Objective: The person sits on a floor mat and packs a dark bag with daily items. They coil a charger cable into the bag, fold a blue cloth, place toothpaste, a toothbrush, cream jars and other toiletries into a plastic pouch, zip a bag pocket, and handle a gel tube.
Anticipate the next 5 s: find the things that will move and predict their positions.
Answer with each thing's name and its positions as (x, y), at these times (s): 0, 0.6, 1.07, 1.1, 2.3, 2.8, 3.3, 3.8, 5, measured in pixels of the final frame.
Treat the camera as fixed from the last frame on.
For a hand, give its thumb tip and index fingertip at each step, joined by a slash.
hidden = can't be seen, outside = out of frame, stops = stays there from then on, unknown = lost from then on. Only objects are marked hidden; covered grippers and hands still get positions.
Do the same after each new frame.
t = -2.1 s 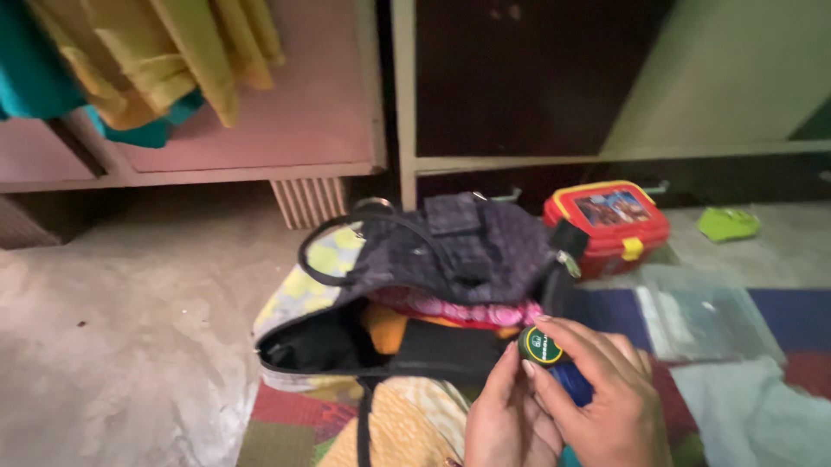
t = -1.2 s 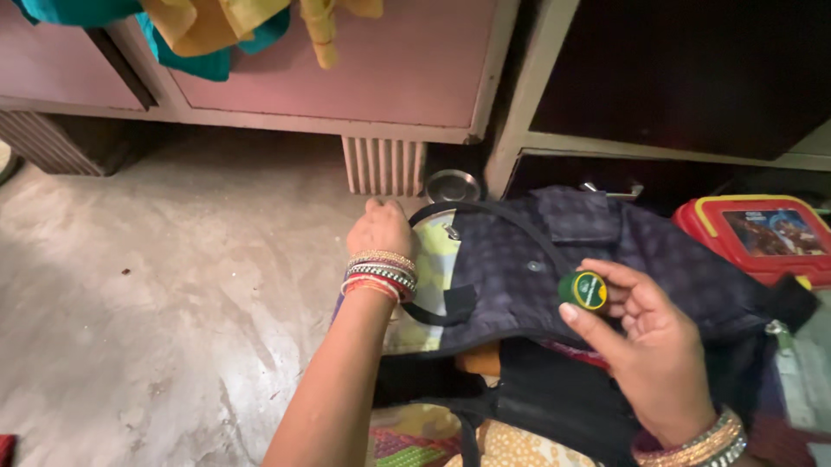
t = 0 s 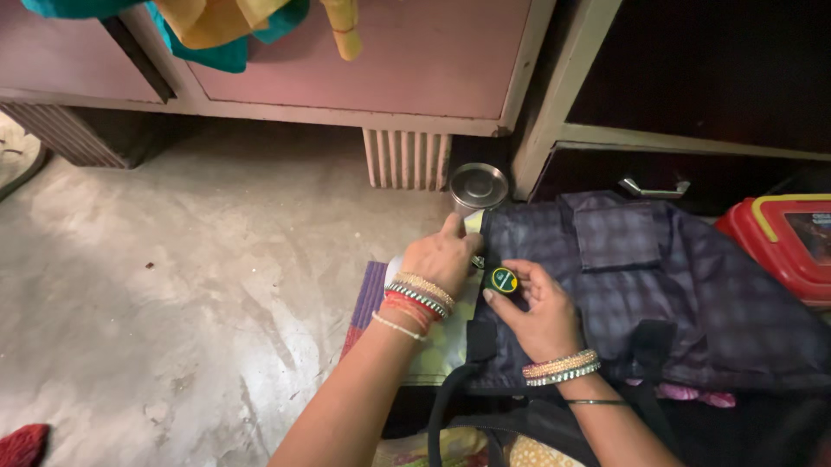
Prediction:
dark checked bag with yellow-grey side: (610, 305) (603, 304) (611, 296) (611, 296) (607, 308) (610, 317) (602, 324) (598, 315) (595, 327)
small green balm jar: (504, 282) (506, 281) (497, 290) (496, 291) (521, 277) (524, 276) (509, 284) (502, 291) (484, 299)
left hand: (464, 255)/(472, 247) (484, 245)/(473, 232) (482, 198)/(489, 181) (480, 197)/(487, 178) (478, 289)/(487, 264) (494, 320)/(493, 306) (479, 298)/(454, 297) (471, 295)/(463, 301) (476, 305)/(461, 314)
right hand: (489, 291)/(501, 261) (495, 293)/(509, 265) (487, 304)/(498, 275) (487, 305)/(498, 276) (507, 287)/(527, 266) (511, 292)/(532, 264) (500, 300)/(519, 276) (494, 306)/(509, 281) (494, 312)/(494, 294)

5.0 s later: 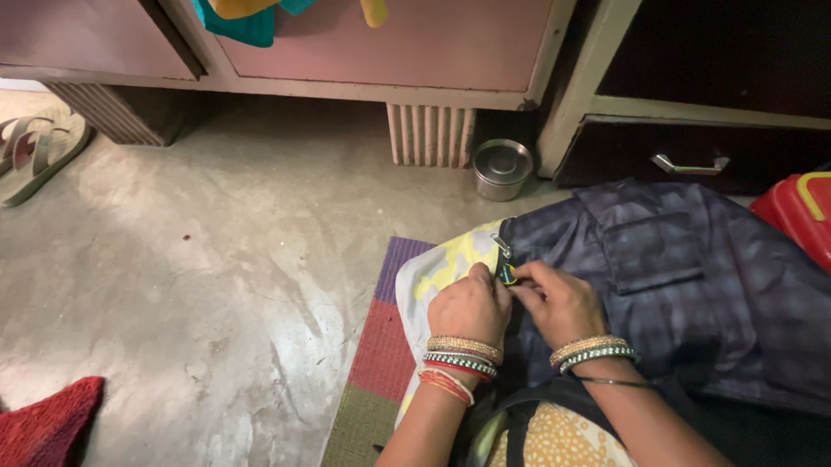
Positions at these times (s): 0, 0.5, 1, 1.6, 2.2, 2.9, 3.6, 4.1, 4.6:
dark checked bag with yellow-grey side: (623, 305) (627, 304) (625, 297) (624, 295) (626, 297) (636, 298) (639, 288) (600, 272) (600, 272)
left hand: (500, 279)/(484, 288) (499, 280)/(484, 290) (504, 287)/(483, 295) (482, 287)/(492, 236) (496, 297)/(503, 242) (479, 300)/(506, 238) (531, 258)/(538, 227) outside outside
right hand: (518, 287)/(519, 269) (509, 277)/(507, 269) (503, 243)/(506, 242) (505, 253)/(511, 247) (519, 256)/(524, 256) (528, 270)/(520, 269) (636, 335)/(623, 311) outside outside

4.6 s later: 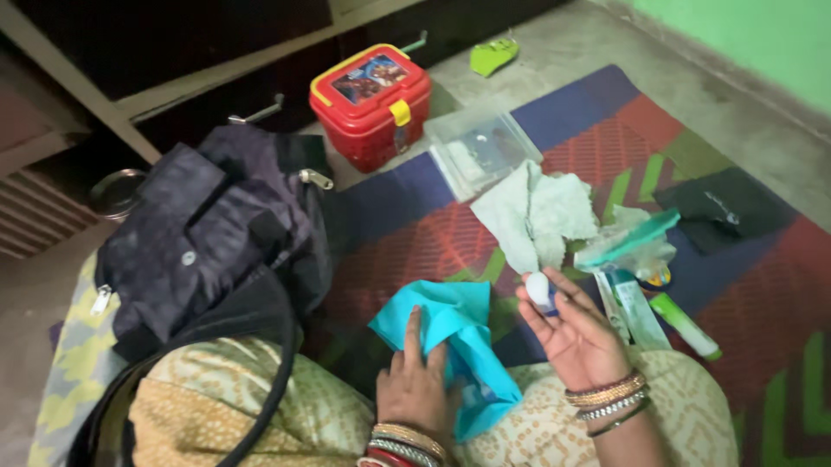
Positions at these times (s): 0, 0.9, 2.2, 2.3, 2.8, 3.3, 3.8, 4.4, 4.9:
small blue bottle with white cap: (541, 293) (516, 332) hidden hidden hidden hidden hidden hidden hidden
turquoise cloth bag: (448, 348) (495, 359) (413, 334) (405, 335) (422, 339) (495, 350) (486, 340) (481, 330) (485, 328)
teal and white comb: (628, 241) (628, 241) (619, 242) (620, 243) (631, 228) (626, 213) (564, 214) (608, 249) (601, 295)
round white cream jar: hidden (513, 394) hidden hidden (471, 354) (500, 372) (496, 368) (496, 358) (495, 359)
left hand: (455, 394)/(442, 332) (455, 374)/(440, 302) (405, 334)/(399, 279) (400, 331)/(391, 277) (405, 341)/(396, 276) (448, 363)/(449, 295) (445, 357)/(429, 287) (437, 345)/(415, 281) (439, 343)/(415, 281)
right hand: (561, 300)/(546, 274) (524, 355)/(542, 313) (602, 262)/(614, 249) (610, 254)/(627, 241) (575, 256)/(570, 247) (633, 226)/(648, 224) (640, 245)/(665, 227) (716, 277)/(690, 282) (689, 298)/(659, 299)

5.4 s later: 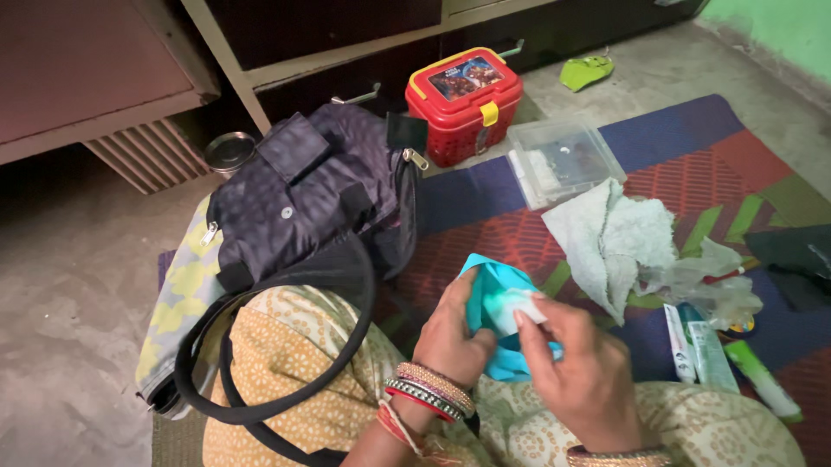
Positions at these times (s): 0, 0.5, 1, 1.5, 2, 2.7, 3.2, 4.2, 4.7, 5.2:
turquoise cloth bag: (504, 318) (488, 307) (511, 310) (538, 297) (535, 297) (481, 291) (537, 327) (546, 321) (522, 339) (522, 334)
teal and white comb: (517, 309) (472, 310) (496, 308) (548, 295) (548, 298) (504, 287) hidden hidden hidden hidden
pale grey washcloth: (608, 240) (608, 240) (608, 240) (758, 141) outside outside stops
thin clear plastic bag: (701, 283) (701, 283) (701, 283) (701, 283) (701, 283) (659, 213) (629, 200) stops
round white cream jar: (529, 345) (515, 337) (531, 337) (561, 320) (560, 321) hidden hidden hidden hidden hidden
left hand: (485, 331)/(472, 266) (454, 317)/(445, 251) (475, 317)/(472, 250) (499, 306)/(496, 241) (499, 303)/(495, 240) (442, 304)/(440, 239) (496, 342)/(505, 273) (476, 286)/(471, 279) (467, 279)/(477, 281) (468, 269)/(477, 274)
right hand: (521, 323)/(541, 303) (534, 295)/(531, 282) (557, 291)/(570, 271) (744, 203)/(791, 171) outside (667, 262)/(687, 238) (550, 355)/(538, 351) (580, 317)/(558, 307) (557, 326)/(534, 320) (553, 322)/(528, 317)

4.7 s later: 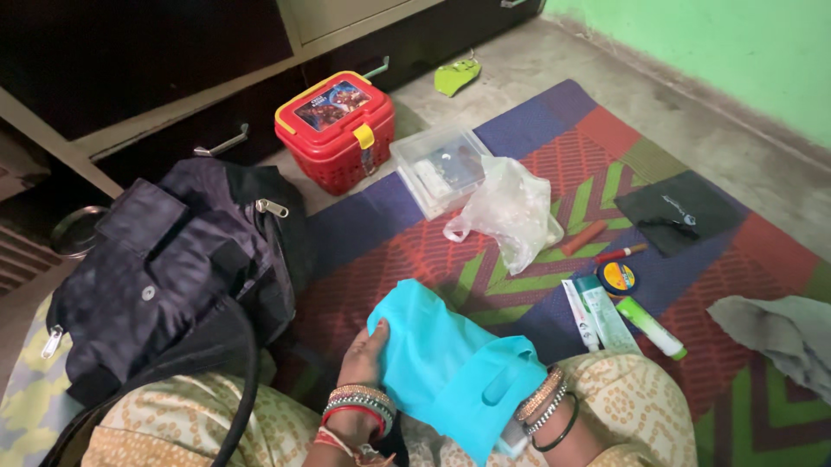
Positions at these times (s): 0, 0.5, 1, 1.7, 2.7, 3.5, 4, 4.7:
turquoise cloth bag: (452, 366) (451, 360) (451, 366) (422, 341) (464, 299) (481, 291) (595, 242) outside
left hand: (382, 320)/(396, 318) (382, 309)/(395, 311) (385, 312)/(376, 297) (416, 349)/(403, 329) (387, 335)/(375, 305) (454, 264)/(447, 250) (578, 156)/(571, 144) (495, 278)/(493, 275)
right hand: (483, 343)/(462, 342) (477, 340)/(454, 340) (477, 326)/(453, 328) (452, 332)/(434, 313) (524, 278)/(511, 272) (515, 290)/(505, 290) (589, 261)/(591, 215) outside

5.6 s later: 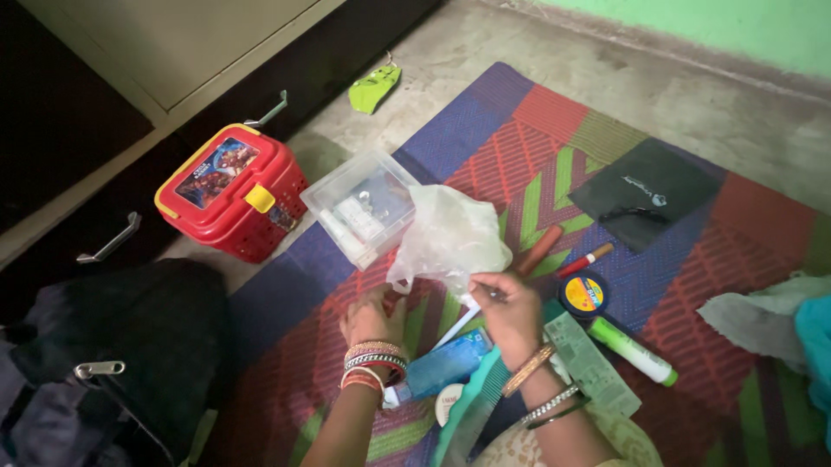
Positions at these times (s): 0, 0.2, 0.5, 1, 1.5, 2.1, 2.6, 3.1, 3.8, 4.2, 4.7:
thin clear plastic bag: (449, 240) (439, 248) (433, 295) (407, 354) (377, 400) (294, 444) outside outside outside outside outside
blue toothpaste tube: (441, 366) (441, 366) (441, 366) (441, 366) (464, 353) (483, 342) (529, 290) (437, 415) (355, 447) (335, 431) (315, 406)
left hand: (407, 304)/(392, 289) (420, 307)/(366, 270) (395, 305)/(368, 259) (364, 360)/(360, 325) (392, 425)/(351, 390) (288, 441)/(309, 429) (296, 432)/(315, 410) (342, 432)/(342, 437) outside/(350, 409) (341, 456)/(330, 420) (316, 426)/(313, 393)
right hand: (468, 288)/(472, 277) (467, 285)/(472, 270) (458, 300)/(465, 252) (444, 349)/(447, 284) (418, 382)/(426, 309) (421, 397)/(426, 365) (547, 277)/(565, 269) (452, 416)/(486, 353) outside/(322, 430) (355, 442)/(329, 407) (472, 336)/(452, 317)

